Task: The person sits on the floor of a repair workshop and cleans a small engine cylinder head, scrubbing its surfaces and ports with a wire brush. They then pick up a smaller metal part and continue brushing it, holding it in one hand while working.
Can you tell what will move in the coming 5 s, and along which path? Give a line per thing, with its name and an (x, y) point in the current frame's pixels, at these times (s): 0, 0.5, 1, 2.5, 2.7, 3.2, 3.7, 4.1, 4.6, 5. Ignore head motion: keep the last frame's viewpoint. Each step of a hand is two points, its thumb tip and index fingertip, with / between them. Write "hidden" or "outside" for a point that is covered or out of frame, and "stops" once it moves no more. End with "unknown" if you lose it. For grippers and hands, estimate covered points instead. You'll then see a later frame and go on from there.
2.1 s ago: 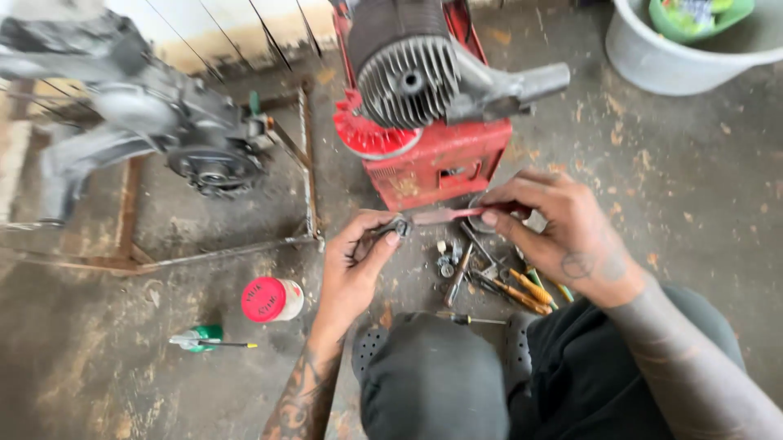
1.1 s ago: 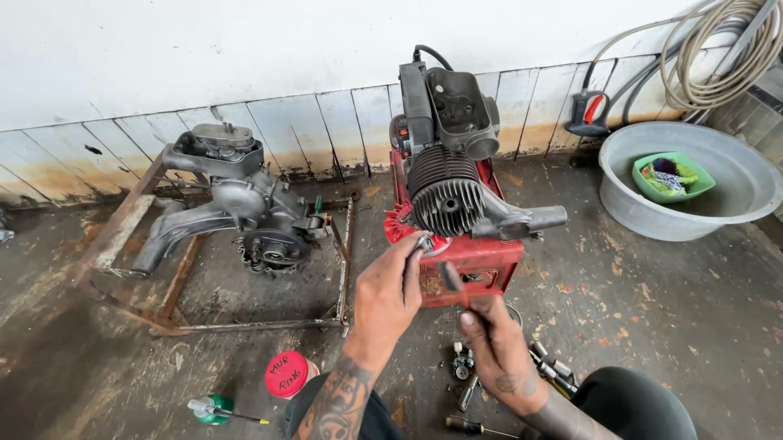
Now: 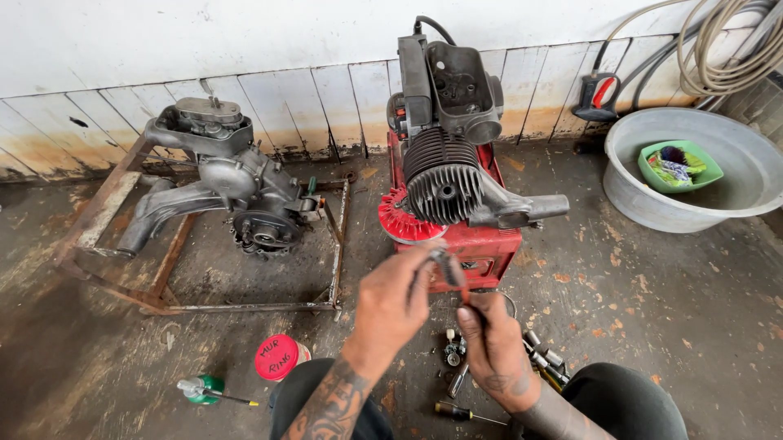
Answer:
small red-handled wire brush: (462, 287) (482, 259) (473, 276) (467, 279) (467, 272) (479, 274) (459, 285) (485, 265) (476, 270) (479, 269)
small grey metal part: (437, 255) (440, 266) (432, 265) (448, 287) (446, 279) (441, 258) (463, 271) (448, 264) (446, 268) (440, 263)
left hand: (430, 266)/(435, 242) (434, 279)/(444, 259) (434, 280)/(442, 256) (442, 287)/(446, 268) (435, 269)/(445, 253) (447, 280)/(435, 247) (467, 299)/(456, 263) (455, 283)/(441, 250) (455, 283)/(440, 248) (448, 280)/(432, 247)
right hand: (464, 315)/(468, 308) (489, 282)/(487, 271) (486, 299)/(484, 279) (482, 299)/(476, 286) (479, 294)/(474, 278) (499, 287)/(486, 281) (478, 299)/(467, 295) (500, 279)/(494, 271) (488, 283)/(480, 276) (491, 286)/(483, 277)

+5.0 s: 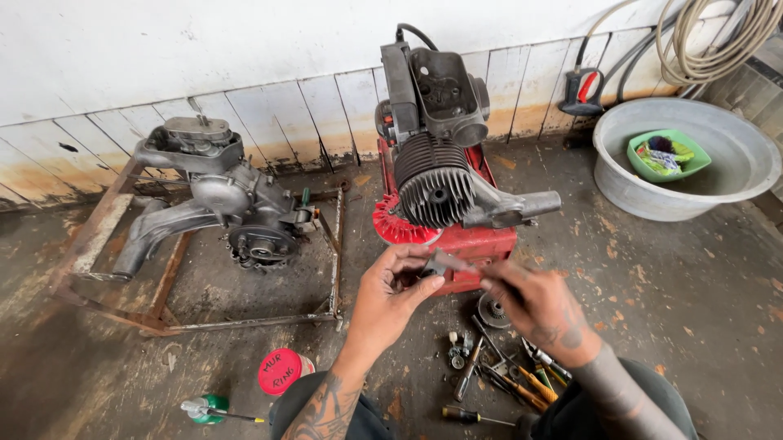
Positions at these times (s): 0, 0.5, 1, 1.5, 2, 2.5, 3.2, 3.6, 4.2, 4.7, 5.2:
right hand: (486, 286)/(478, 278) (497, 282)/(491, 266) (491, 286)/(484, 273) (485, 292)/(480, 280) (481, 292)/(476, 282) (488, 285)/(484, 275) (482, 287)/(479, 278) (485, 283)/(483, 274) (486, 286)/(482, 280) (491, 282)/(487, 270) (486, 289)/(483, 282)

